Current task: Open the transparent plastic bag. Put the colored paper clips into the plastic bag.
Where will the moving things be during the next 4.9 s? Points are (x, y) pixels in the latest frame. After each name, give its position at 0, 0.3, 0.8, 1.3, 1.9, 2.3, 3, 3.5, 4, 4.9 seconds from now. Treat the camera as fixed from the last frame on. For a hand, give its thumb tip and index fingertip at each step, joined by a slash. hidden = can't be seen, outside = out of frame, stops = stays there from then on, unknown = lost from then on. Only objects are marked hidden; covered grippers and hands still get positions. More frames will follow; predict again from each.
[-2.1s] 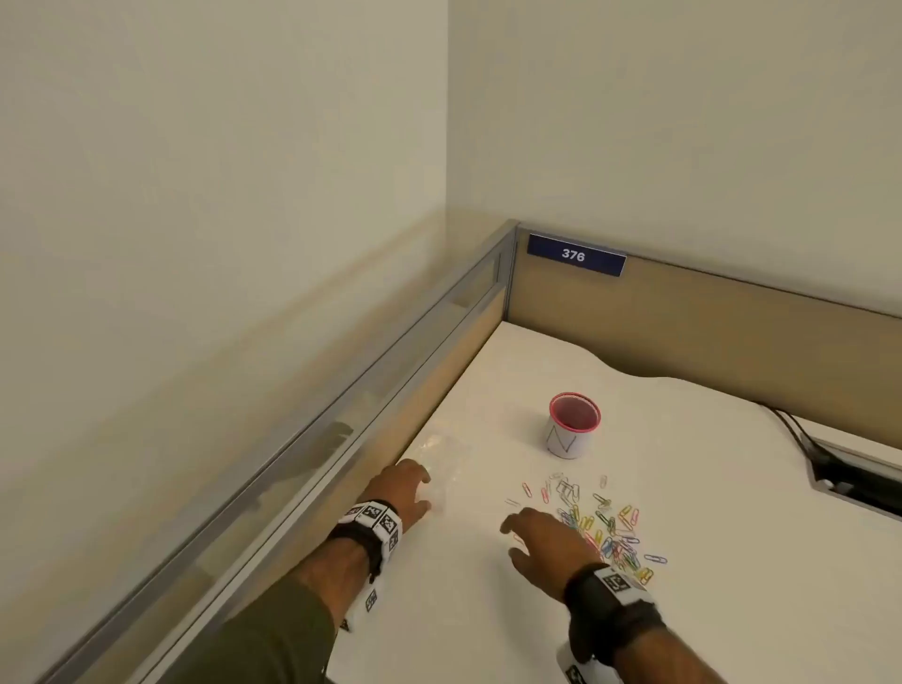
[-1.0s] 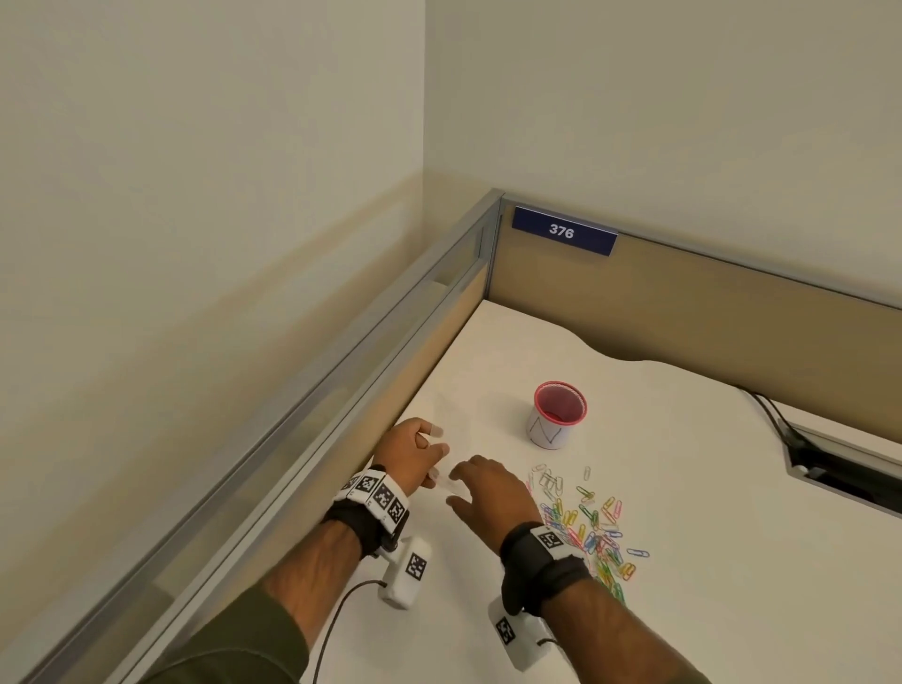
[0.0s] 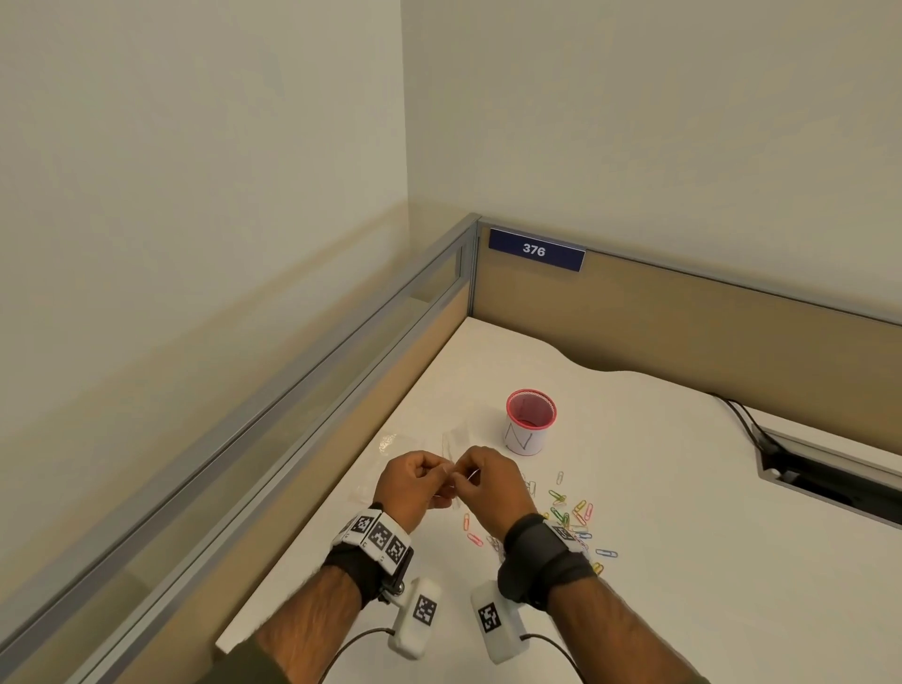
transparent plastic bag: (454, 453) (453, 447) (445, 447) (453, 462) (461, 469) (458, 469) (440, 464) (439, 471) (446, 463) (442, 470)
left hand: (446, 466)/(450, 470) (446, 460)/(450, 464) (442, 453)/(444, 460) (449, 465)/(450, 472) (439, 474)/(431, 480) (470, 509)/(450, 442) (456, 491)/(447, 456) (466, 491)/(453, 467) (455, 484)/(440, 461) (458, 491)/(446, 458)
right hand: (451, 470)/(455, 474) (454, 462)/(455, 468) (449, 457)/(453, 462) (459, 478)/(466, 480) (489, 461)/(487, 458) (475, 459)/(471, 461) (427, 474)/(429, 454) (433, 461)/(434, 465) (484, 447)/(479, 451) (530, 562)/(538, 524)

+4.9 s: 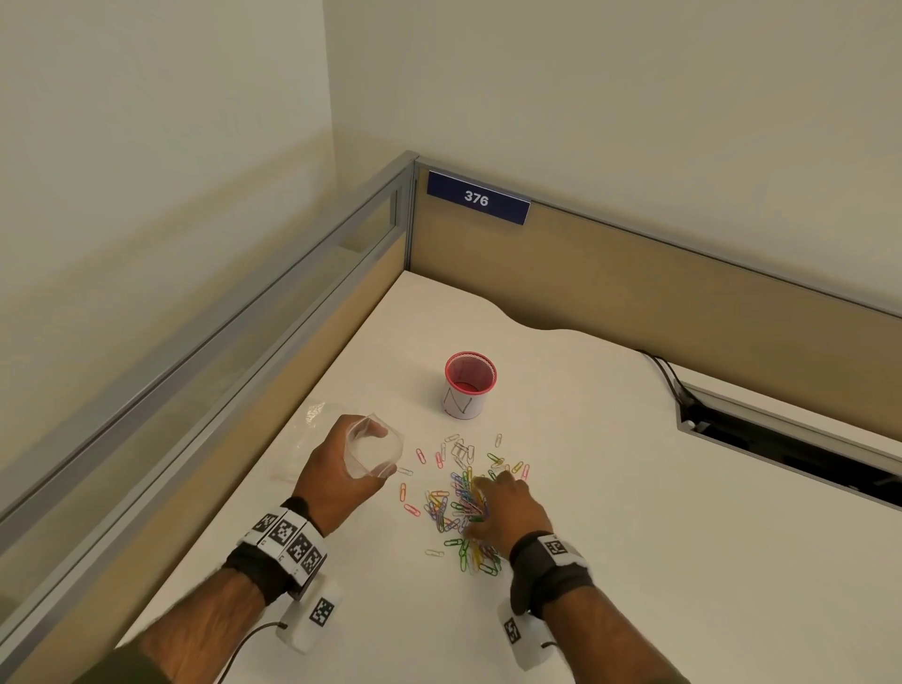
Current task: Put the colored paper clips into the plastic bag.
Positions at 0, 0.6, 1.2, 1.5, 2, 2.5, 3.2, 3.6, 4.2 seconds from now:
transparent plastic bag: (374, 448) (390, 441) (421, 445) (417, 444) (376, 441) (379, 434) (386, 440) (392, 441) (420, 441)
colored paper clips: (465, 511) (465, 511) (434, 439) (465, 508) (465, 508) (465, 508) (460, 517) (457, 517) (452, 442)
left hand: (391, 469)/(378, 435) (405, 462)/(392, 429) (440, 463)/(427, 424) (432, 462)/(417, 431) (397, 458)/(381, 429) (399, 452)/(382, 423) (407, 457)/(389, 427) (411, 460)/(395, 429) (436, 461)/(422, 429)
right hand: (467, 530)/(476, 490) (496, 472)/(492, 474) (431, 420)/(426, 418) (462, 410)/(453, 404) (512, 464)/(505, 439) (482, 465)/(465, 436) (464, 531)/(460, 482) (478, 498)/(475, 494) (457, 411)/(455, 407)

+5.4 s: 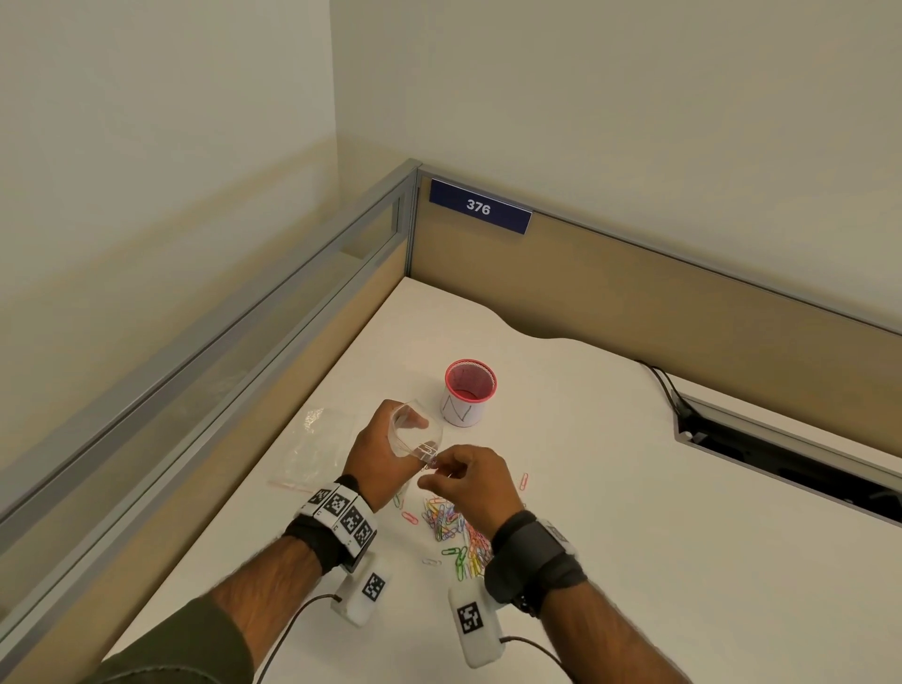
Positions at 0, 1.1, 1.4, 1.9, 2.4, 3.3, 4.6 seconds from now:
transparent plastic bag: (414, 434) (384, 442) (370, 450) (371, 454) (375, 442) (414, 443) (333, 426)
colored paper clips: (430, 457) (474, 529) (462, 527) (455, 522) (448, 519) (443, 429) (442, 519)
left hand: (433, 450)/(417, 422) (404, 458)/(389, 431) (395, 466)/(378, 437) (393, 471)/(378, 441) (397, 459)/(379, 431) (432, 459)/(418, 427) (356, 442)/(341, 414)
right hand: (418, 477)/(427, 469) (524, 488)/(515, 473) (493, 520)/(485, 512) (476, 536)/(481, 520) (463, 511)/(463, 505) (442, 415)/(440, 411) (461, 479)/(446, 459)

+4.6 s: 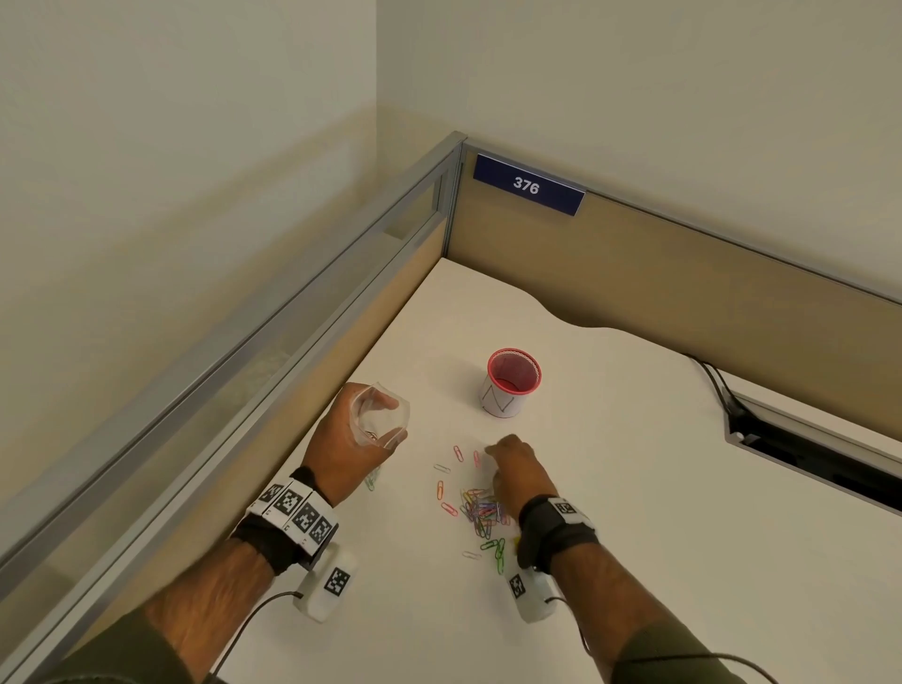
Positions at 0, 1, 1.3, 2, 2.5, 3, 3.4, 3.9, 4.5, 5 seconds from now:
transparent plastic bag: (379, 417) (398, 429) (414, 436) (428, 435) (436, 433) (458, 437) (460, 435) (436, 441) (437, 439) (452, 440)
colored paper clips: (482, 512) (499, 525) (489, 526) (486, 522) (505, 535) (463, 421) (500, 530) (500, 530) (496, 524) (530, 457)
left hand: (403, 435)/(387, 405) (422, 446)/(405, 415) (437, 455)/(420, 424) (449, 453)/(431, 422) (456, 451)/(439, 421) (483, 456)/(467, 414) (478, 455)/(463, 422) (456, 460)/(440, 427) (455, 457)/(439, 427) (470, 459)/(455, 427)
right hand: (503, 473)/(486, 451) (507, 490)/(502, 477) (495, 532)/(489, 495) (495, 518)/(498, 504) (533, 476)/(529, 475) (473, 423)/(464, 421) (544, 423)/(536, 418) (519, 541)/(528, 526) (515, 508)/(518, 508) (526, 448)/(528, 439)

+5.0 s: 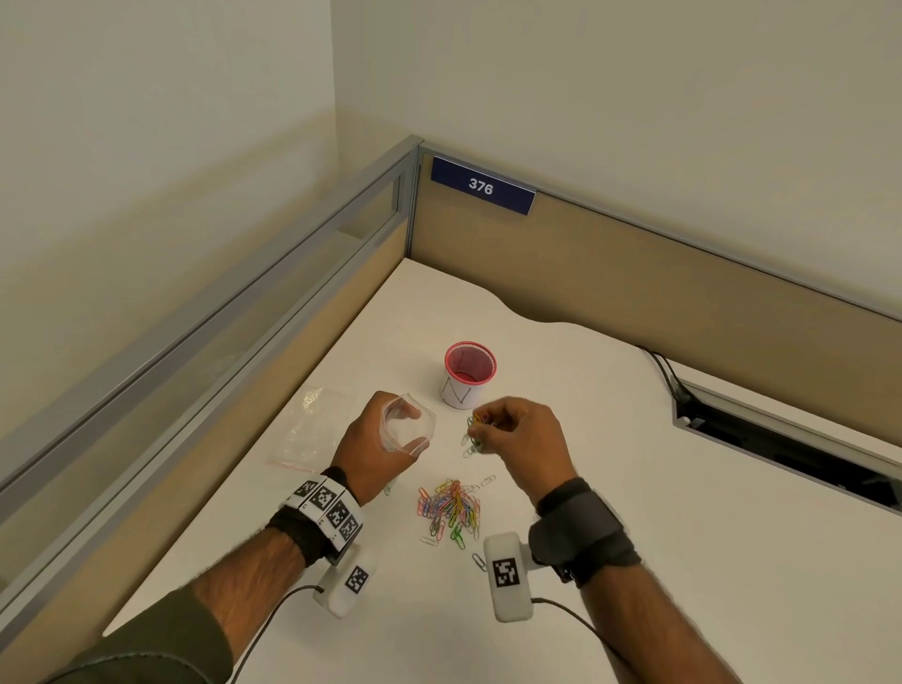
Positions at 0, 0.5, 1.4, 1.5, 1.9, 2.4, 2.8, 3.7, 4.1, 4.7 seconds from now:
transparent plastic bag: (406, 426) (413, 429) (374, 427) (380, 427) (386, 424) (396, 426) (399, 422) (418, 427) (394, 418) (394, 425)
colored paper clips: (474, 434) (420, 428) (446, 508) (446, 508) (451, 511) (448, 510) (485, 475) (454, 512) stops
left hand: (423, 444)/(408, 413) (436, 445)/(421, 407) (396, 444)/(381, 414) (400, 444)/(385, 413) (407, 441)/(390, 410) (415, 443)/(400, 412) (419, 440)/(401, 411) (434, 445)/(421, 413) (412, 435)/(397, 404) (413, 440)/(397, 409)
right hand: (474, 429)/(476, 421) (422, 403)/(419, 401) (473, 494)/(466, 486) (461, 491)/(457, 476) (475, 491)/(470, 484) (472, 497)/(469, 496) (491, 473)/(488, 474) (464, 394)/(455, 395) (514, 471)/(501, 458) (484, 558)/(498, 511)

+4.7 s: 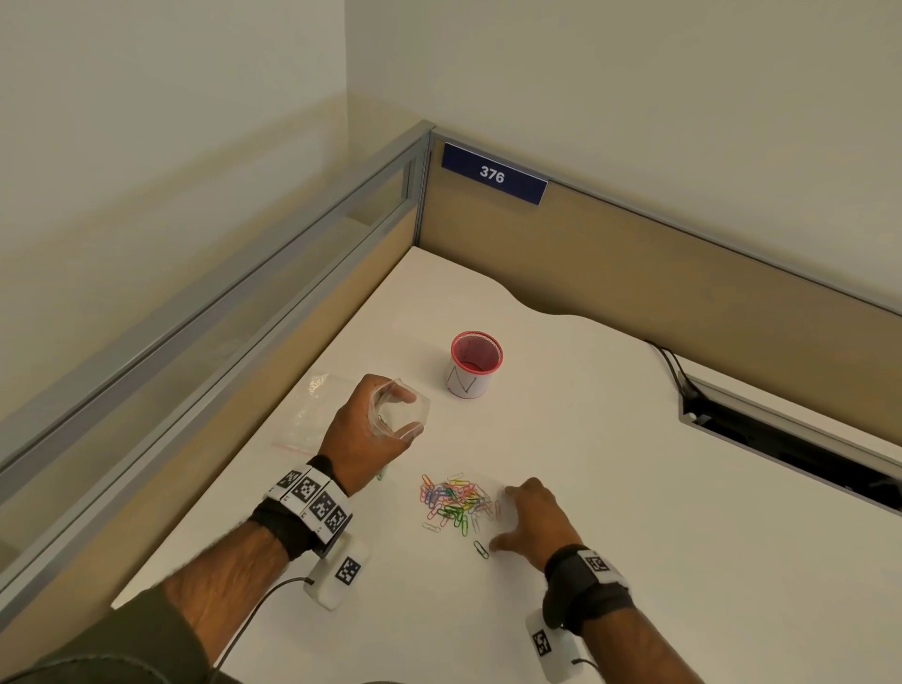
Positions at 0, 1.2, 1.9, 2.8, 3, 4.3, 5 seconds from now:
transparent plastic bag: (399, 412) (397, 411) (419, 413) (392, 407) (397, 405) (397, 401) (427, 407)
colored paper clips: (455, 502) (448, 500) (435, 405) (449, 503) (449, 503) (460, 488) (444, 390)
left hand: (417, 428)/(402, 396) (416, 428)/(400, 395) (437, 432)/(424, 395) (409, 424)/(395, 395) (414, 421)/(399, 391) (415, 417)/(400, 387) (450, 426)/(434, 390)
right hand: (485, 547)/(500, 501) (473, 482)/(468, 481) (438, 387)/(434, 384) (486, 491)/(475, 486) (474, 505)/(476, 493) (481, 476)/(470, 477) (448, 385)/(439, 382)

